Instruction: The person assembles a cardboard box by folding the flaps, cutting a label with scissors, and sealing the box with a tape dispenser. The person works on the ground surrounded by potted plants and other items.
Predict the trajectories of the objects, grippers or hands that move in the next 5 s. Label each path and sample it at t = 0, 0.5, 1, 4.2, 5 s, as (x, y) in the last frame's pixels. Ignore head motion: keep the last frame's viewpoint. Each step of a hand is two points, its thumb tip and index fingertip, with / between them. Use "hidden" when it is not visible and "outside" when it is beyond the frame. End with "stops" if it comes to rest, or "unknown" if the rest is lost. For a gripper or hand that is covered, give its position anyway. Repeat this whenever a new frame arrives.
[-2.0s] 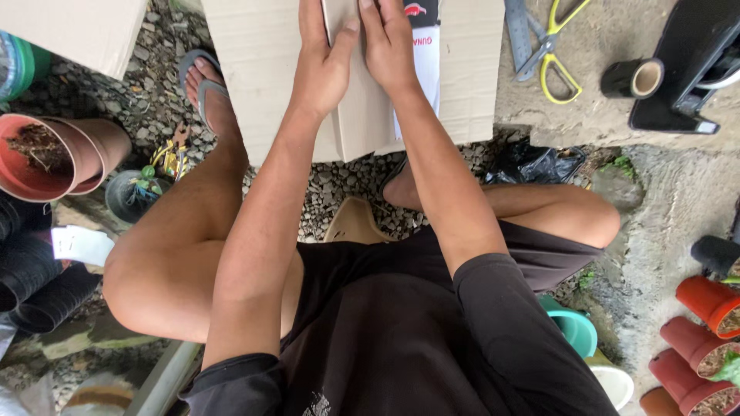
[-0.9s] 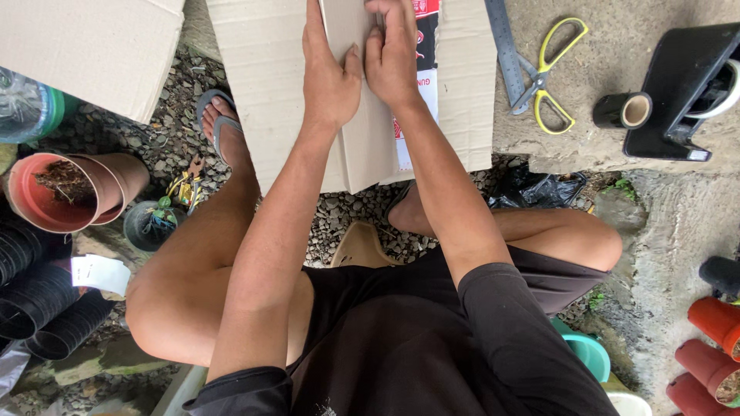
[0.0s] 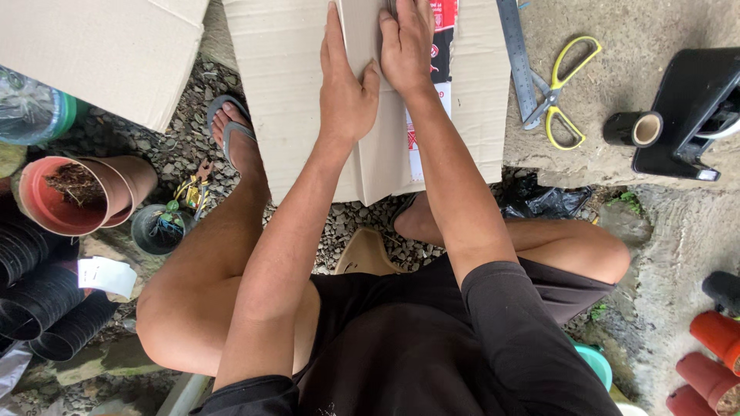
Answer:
folded cardboard piece with red, black and white print: (379, 76) (390, 106) (383, 116) (385, 136) (390, 40)
left hand: (367, 66)/(326, 8) (376, 72)/(355, 49) (376, 69)/(368, 75) (397, 184)/(353, 169) (373, 54)/outside
right hand: (385, 12)/outside (400, 65)/(399, 62) (404, 103)/(395, 73) (391, 117)/(399, 91) (386, 89)/(403, 49)

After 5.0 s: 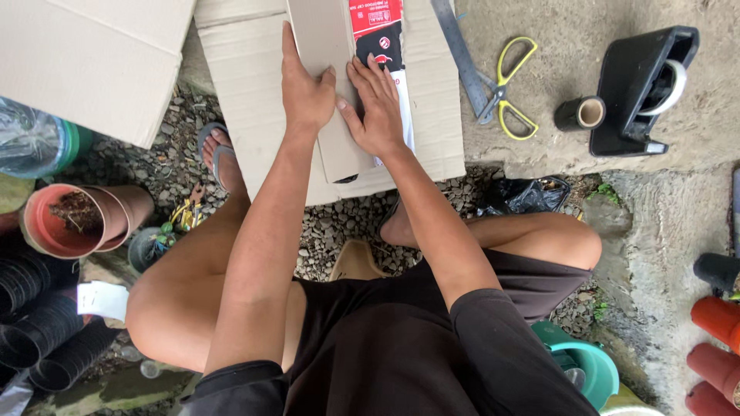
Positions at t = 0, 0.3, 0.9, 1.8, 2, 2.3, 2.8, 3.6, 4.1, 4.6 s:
yellow-handled scissors: (501, 92) (501, 92) (501, 92) (501, 92) (501, 92) (501, 92) (501, 92) (495, 92) (534, 84) (386, 66)
left hand: (328, 72)/(281, 27) (324, 52)/(279, 11) (323, 57)/(277, 14) (323, 54)/(277, 11) (322, 55)/(275, 10) (323, 56)/(276, 10) (325, 57)/(276, 10) (320, 56)/(274, 11) (322, 60)/(277, 14) (322, 60)/(254, 4)
right hand: (339, 99)/(351, 64) (343, 85)/(350, 58) (350, 49)/(346, 23) (347, 55)/(343, 25) (345, 52)/(339, 24) (345, 52)/(338, 26) (360, 58)/(356, 25) (491, 125)/(517, 102) (505, 119)/(525, 114) (365, 95)/(363, 70)

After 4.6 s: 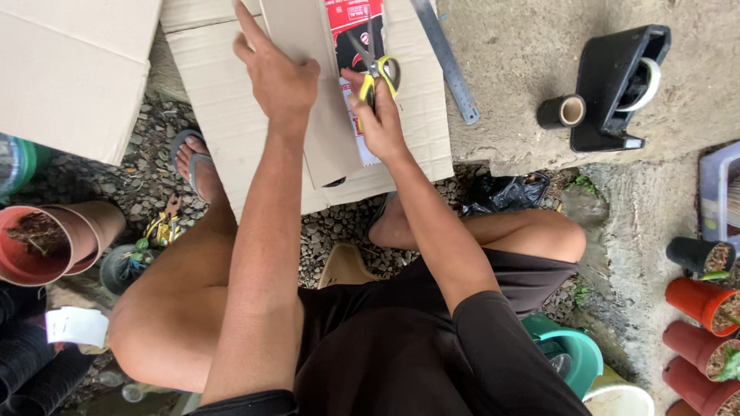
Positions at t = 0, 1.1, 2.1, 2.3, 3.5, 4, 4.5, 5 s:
folded cardboard piece with red, black and white print: (325, 58) (344, 87) (339, 55) (334, 49) (334, 39) (335, 41) (338, 52) (341, 66)
yellow-handled scissors: (376, 69) (405, 86) (416, 57) (390, 21) hidden hidden hidden (344, 23)
left hand: (308, 65)/(234, 8) (338, 121)/(319, 36) (338, 134)/(322, 28) (341, 135)/(322, 25) (329, 104)/(322, 22) (329, 103)/(322, 24) (337, 126)/(324, 24) (341, 132)/(324, 24)
right hand: (356, 101)/(352, 75) (355, 106)/(374, 95) (381, 78)/(392, 75) (389, 55)/(397, 50) unknown

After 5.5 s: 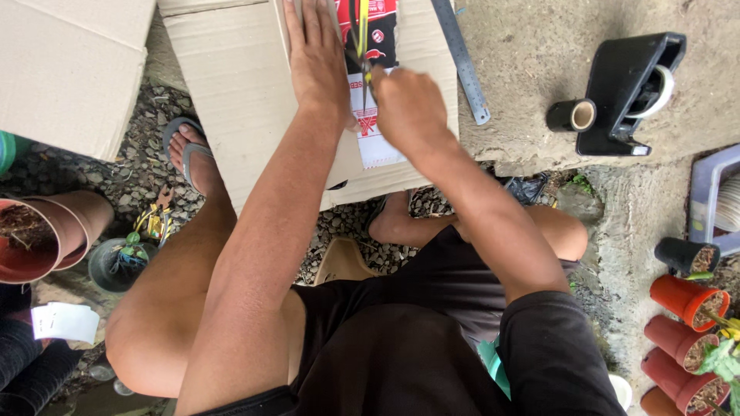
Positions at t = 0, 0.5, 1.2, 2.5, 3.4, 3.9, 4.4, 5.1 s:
folded cardboard piece with red, black and white print: (348, 64) (344, 65) (342, 75) (338, 86) (339, 96) (339, 93) (338, 92) (338, 64)
yellow-handled scissors: (364, 60) (365, 75) (360, 84) (360, 116) (361, 149) (360, 165) (360, 185) (479, 72)
left hand: (345, 135)/(334, 20) (343, 134)/(332, 26) (338, 138)/(332, 33) (327, 136)/(326, 35) (334, 140)/(322, 38) (331, 135)/(321, 35) (329, 138)/(319, 39) (327, 136)/(330, 35)
right hand: (388, 91)/(380, 80) (387, 118)/(382, 94) (381, 128)/(377, 100) (381, 170)/(372, 132) (380, 203)/(371, 163) (380, 218)/(372, 178) (376, 236)/(369, 196) (495, 93)/(520, 73)

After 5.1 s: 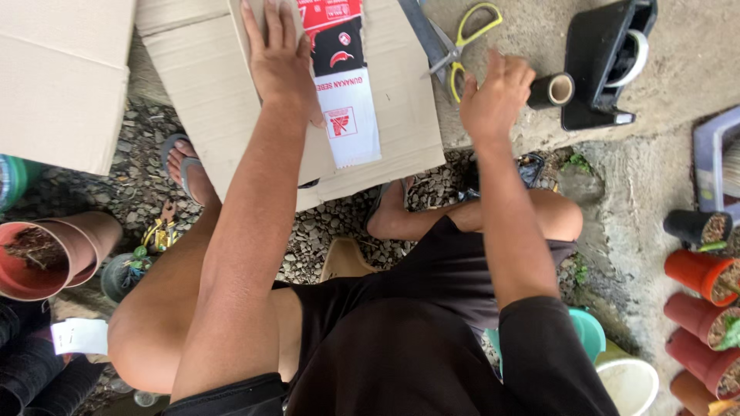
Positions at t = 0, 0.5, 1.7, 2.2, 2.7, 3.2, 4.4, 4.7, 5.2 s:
folded cardboard piece with red, black and white print: (316, 60) (315, 55) (304, 50) (306, 56) (304, 56) (307, 55) (306, 51) (305, 49) (288, 55)
left hand: (313, 132)/(306, 33) (316, 116)/(306, 38) (283, 56)/outside (284, 57)/outside (285, 55)/outside (296, 53)/(294, 19) (290, 48)/(285, 13) (290, 55)/outside (261, 13)/outside
right hand: (472, 72)/(494, 48) (343, 138)/(323, 116) (327, 88)/(309, 55) (319, 71)/(370, 28) (318, 57)/(368, 24) (312, 56)/(363, 20) (317, 50)/(340, 13) (321, 47)/(326, 19) (312, 30)/(298, 9)

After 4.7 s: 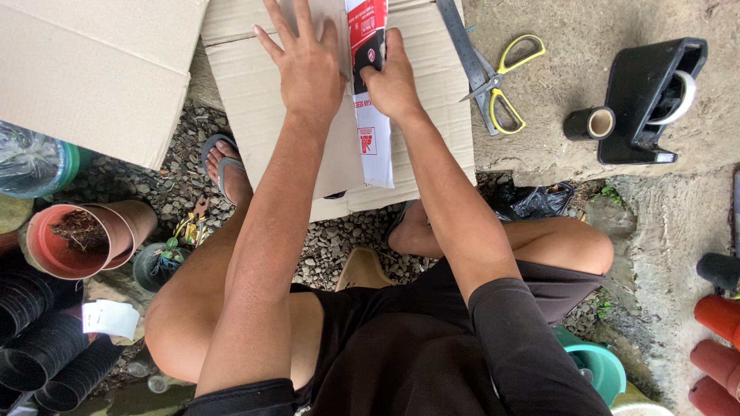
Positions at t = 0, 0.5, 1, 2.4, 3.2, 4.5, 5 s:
folded cardboard piece with red, black and white print: (351, 69) (336, 75) (320, 74) (340, 138) stops
left hand: (337, 74)/(323, 15) (315, 35)/outside (305, 38)/(286, 26) (334, 162)/(312, 120) (336, 154)/(321, 111) (331, 157)/(313, 118) (330, 158)/(312, 119)
right hand: (367, 69)/(375, 43) (361, 53)/(349, 32) (319, 77)/(359, 59) (422, 142)/(429, 106) (442, 120)/(443, 92) (425, 103)/(430, 101) (452, 99)/(454, 89)

